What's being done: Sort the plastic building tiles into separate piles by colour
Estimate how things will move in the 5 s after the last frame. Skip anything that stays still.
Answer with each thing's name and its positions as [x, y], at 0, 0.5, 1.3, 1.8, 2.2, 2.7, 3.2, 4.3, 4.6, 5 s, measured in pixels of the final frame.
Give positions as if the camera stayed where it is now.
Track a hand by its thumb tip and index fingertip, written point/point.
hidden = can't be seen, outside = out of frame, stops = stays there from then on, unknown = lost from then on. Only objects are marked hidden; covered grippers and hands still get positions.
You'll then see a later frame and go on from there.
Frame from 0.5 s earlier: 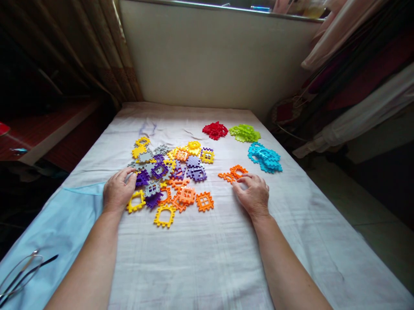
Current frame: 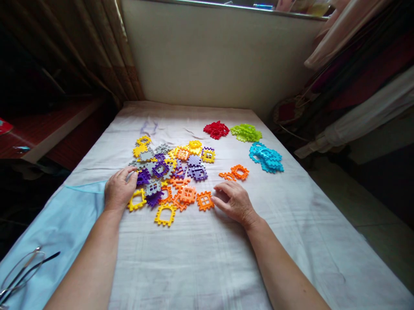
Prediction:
orange window tile: [205, 201] [207, 201] [238, 176] stops
orange window tile: [188, 195] [188, 195] [188, 195] [188, 195] [188, 195] [188, 195] [188, 195] [227, 172] stops
right hand: [213, 197]/[213, 192] [205, 211]/[206, 196] [233, 180]/[243, 174] [233, 180]/[239, 171] [231, 181]/[230, 173] [191, 203]/[190, 192] [189, 204]/[190, 196] [224, 179]/[221, 175] [204, 192]/[202, 189] [180, 210]/[185, 200]

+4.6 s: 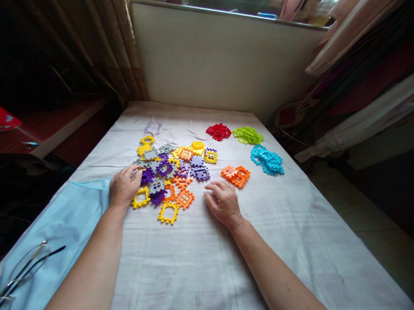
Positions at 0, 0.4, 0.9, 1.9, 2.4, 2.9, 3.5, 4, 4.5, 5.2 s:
orange window tile: [185, 199] [185, 199] [195, 192] [234, 174] [234, 172] [234, 172] [234, 172] hidden hidden hidden
orange triangular tile: [183, 183] [183, 183] [183, 183] [183, 183] [183, 183] [181, 182] [186, 188] [241, 174] [240, 176] hidden
left hand: [139, 171]/[141, 168] [139, 172]/[141, 168] [139, 172]/[141, 167] [139, 169]/[141, 165] [172, 182]/[172, 169] [153, 171]/[152, 162] [157, 176]/[156, 165] stops
right hand: [207, 192]/[204, 189] [183, 209]/[187, 199] [197, 199]/[200, 191] [232, 176]/[229, 174] [211, 187]/[207, 187] [189, 190]/[183, 182] [184, 195]/[185, 193] [238, 168]/[239, 170] [242, 171]/[243, 171] [183, 195]/[179, 191]

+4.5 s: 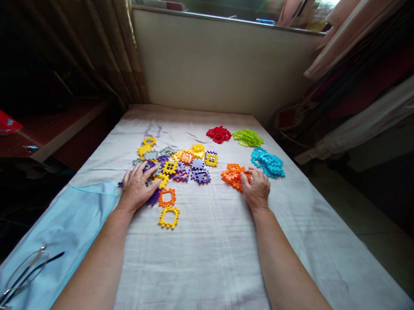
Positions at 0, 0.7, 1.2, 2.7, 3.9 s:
orange open frame tile: [167, 197] [167, 197] [176, 195] [236, 176] hidden
left hand: [157, 180]/[157, 168] [156, 179]/[157, 169] [157, 180]/[158, 168] [155, 178]/[157, 168] [126, 168]/[132, 166]
right hand: [243, 174]/[244, 174] [185, 198]/[180, 194] [178, 205]/[178, 201] [232, 185]/[230, 183] [178, 196]/[176, 193]

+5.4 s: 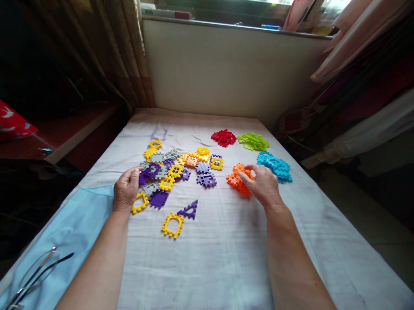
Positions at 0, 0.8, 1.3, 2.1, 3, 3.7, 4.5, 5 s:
orange square tile: [191, 161] [191, 161] [191, 160] [197, 159] [243, 175] hidden hidden hidden
pile of orange tiles: [241, 181] [241, 181] [241, 181] [241, 181] [241, 181] [241, 179] [237, 157] [242, 157]
left hand: [136, 170]/[141, 169] [135, 171]/[140, 170] [133, 170]/[139, 169] [143, 172]/[144, 170] [163, 177]/[165, 175] [143, 175]/[145, 172] stops
right hand: [240, 173]/[242, 170] [234, 173]/[233, 172] [191, 166]/[192, 157] [196, 156]/[197, 160] [252, 174]/[248, 174] [238, 180]/[244, 166] [231, 159]/[233, 154] [217, 156]/[216, 150]

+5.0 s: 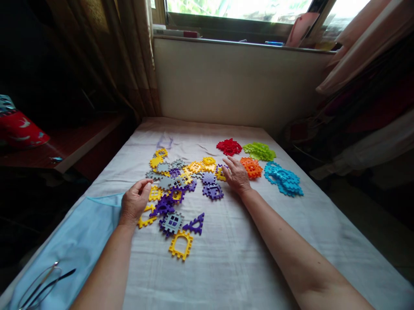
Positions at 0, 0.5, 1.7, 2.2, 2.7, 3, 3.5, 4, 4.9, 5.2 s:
purple triangular tile: [195, 224] [195, 224] [242, 196] stops
yellow window tile: [221, 174] [209, 185] [212, 184] [212, 184] [212, 184] [212, 184] [212, 184] [211, 184] [205, 215] [205, 216]
purple open frame tile: [213, 191] [213, 191] [213, 191] [213, 191] [215, 205] [247, 197] [247, 200] [250, 199] stops
solid purple square tile: [209, 178] [198, 188] [202, 190] stops
yellow tile with arched opening: [181, 245] [181, 245] [181, 245] [181, 245] [181, 245] [181, 245] [181, 245] [181, 245] [181, 245] [180, 226]
left hand: [149, 185]/[151, 182] [149, 185]/[152, 182] [185, 221]/[187, 205] [188, 220]/[189, 204] [180, 212]/[180, 198] [170, 206]/[165, 193] [172, 208]/[170, 195] [178, 214]/[184, 205] [185, 241]/[180, 209] [174, 231]/[174, 203]
right hand: [224, 166]/[223, 160] [211, 177]/[207, 173] [241, 200]/[246, 196] [219, 211]/[213, 199] [218, 212]/[213, 210] [246, 202]/[246, 199] [247, 201]/[245, 196] [211, 192]/[208, 179] [200, 219]/[198, 205] [189, 212]/[184, 202]

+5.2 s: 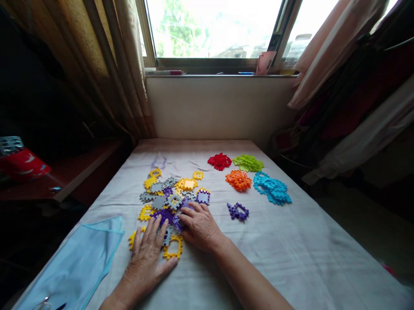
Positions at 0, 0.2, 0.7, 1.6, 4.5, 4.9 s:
purple open frame tile: [180, 221] [181, 217] [236, 204] [236, 208] [240, 211] hidden
solid purple square tile: [202, 213] [202, 213] [202, 213] [202, 213] [206, 215] [216, 209]
left hand: [168, 252]/[166, 223] [169, 246]/[165, 219] [161, 232]/[157, 210] [132, 209]/[135, 206] [138, 210]/[140, 205] unknown
right hand: [182, 231]/[177, 220] [183, 226]/[179, 219] [238, 199]/[237, 195] [239, 204]/[237, 200] [204, 224]/[204, 212] [214, 216]/[216, 208]

